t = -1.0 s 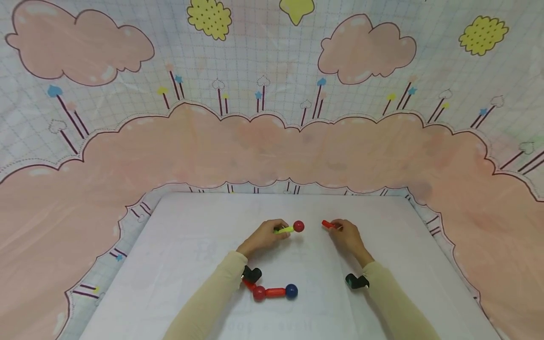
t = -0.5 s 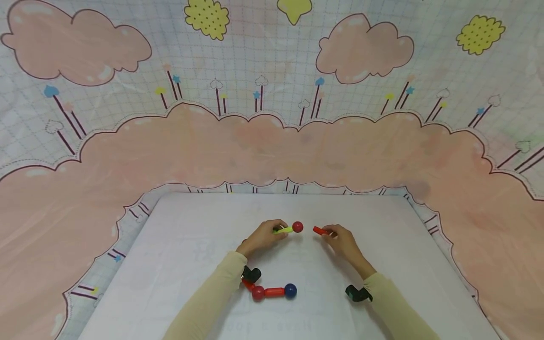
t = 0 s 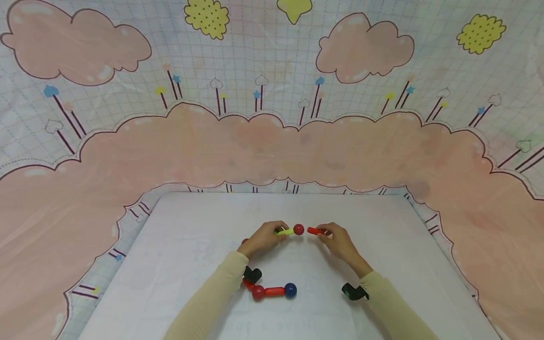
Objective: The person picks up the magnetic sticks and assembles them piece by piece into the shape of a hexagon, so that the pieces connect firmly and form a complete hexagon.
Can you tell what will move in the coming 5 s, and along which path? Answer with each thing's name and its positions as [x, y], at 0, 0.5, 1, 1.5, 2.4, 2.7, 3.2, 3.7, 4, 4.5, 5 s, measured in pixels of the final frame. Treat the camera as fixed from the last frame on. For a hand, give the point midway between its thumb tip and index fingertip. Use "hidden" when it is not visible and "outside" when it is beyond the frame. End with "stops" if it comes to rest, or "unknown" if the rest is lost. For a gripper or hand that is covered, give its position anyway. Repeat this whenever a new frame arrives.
red magnetic stick: [314, 230] [311, 232] [311, 230] [316, 226] [321, 228] [318, 235] [313, 246] [306, 251] stops
left hand: [283, 234] [282, 234] [279, 235] [278, 258] [278, 276] [285, 275] [293, 273] [297, 264] [297, 264] [294, 266] [266, 252]
right hand: [311, 232] [307, 234] [309, 231] [313, 226] [319, 231] [315, 236] [307, 243] [300, 249] [299, 249] [300, 251] [306, 234]

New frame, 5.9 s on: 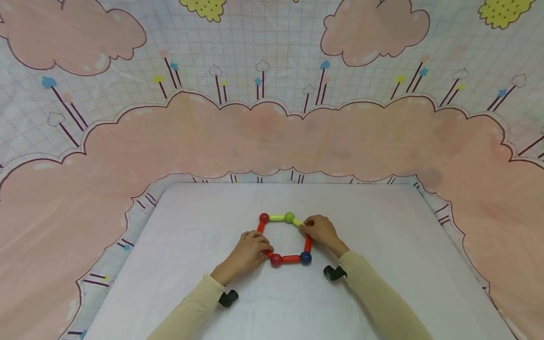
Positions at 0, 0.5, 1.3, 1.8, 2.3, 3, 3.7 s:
chain of magnetic sticks and balls: [289, 217] [290, 218] [291, 217] [290, 218] [290, 218] [299, 218] [301, 215]
left hand: [264, 254] [261, 255] [261, 256] [257, 245] [259, 236] [265, 231] [267, 229]
right hand: [296, 227] [301, 229] [297, 230] [303, 231] [304, 242] [310, 237] [311, 234]

